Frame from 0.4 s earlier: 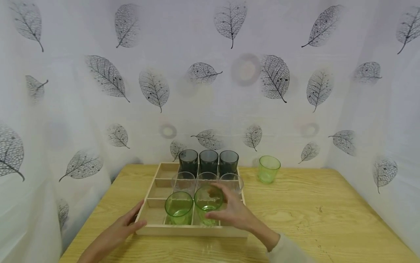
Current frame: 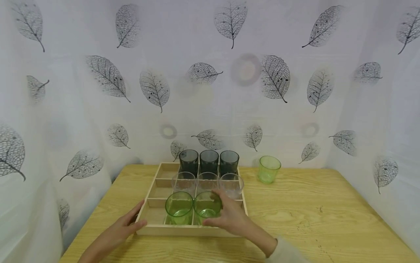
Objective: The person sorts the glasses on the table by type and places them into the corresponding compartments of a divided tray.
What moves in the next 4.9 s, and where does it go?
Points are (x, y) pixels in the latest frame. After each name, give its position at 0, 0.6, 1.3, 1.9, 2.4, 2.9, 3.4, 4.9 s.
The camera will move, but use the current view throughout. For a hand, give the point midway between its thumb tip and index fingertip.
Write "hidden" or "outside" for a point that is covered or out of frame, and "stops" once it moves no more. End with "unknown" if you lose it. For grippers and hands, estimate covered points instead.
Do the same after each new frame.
green glass: (269, 169) (269, 169) (269, 169) (269, 169) (269, 169) (269, 169) (268, 169) (269, 181)
right hand: (207, 207) (214, 205) (247, 204) (265, 198) (277, 184) (279, 174) (275, 166) (271, 174)

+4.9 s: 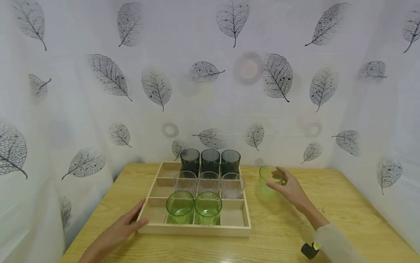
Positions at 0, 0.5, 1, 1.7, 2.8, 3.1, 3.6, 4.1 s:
green glass: (270, 181) (268, 193) (268, 207) (264, 211) (237, 204) (236, 204) (236, 208) (236, 209)
right hand: (272, 174) (270, 187) (268, 200) (265, 204) (237, 198) (236, 199) (237, 204) (238, 207)

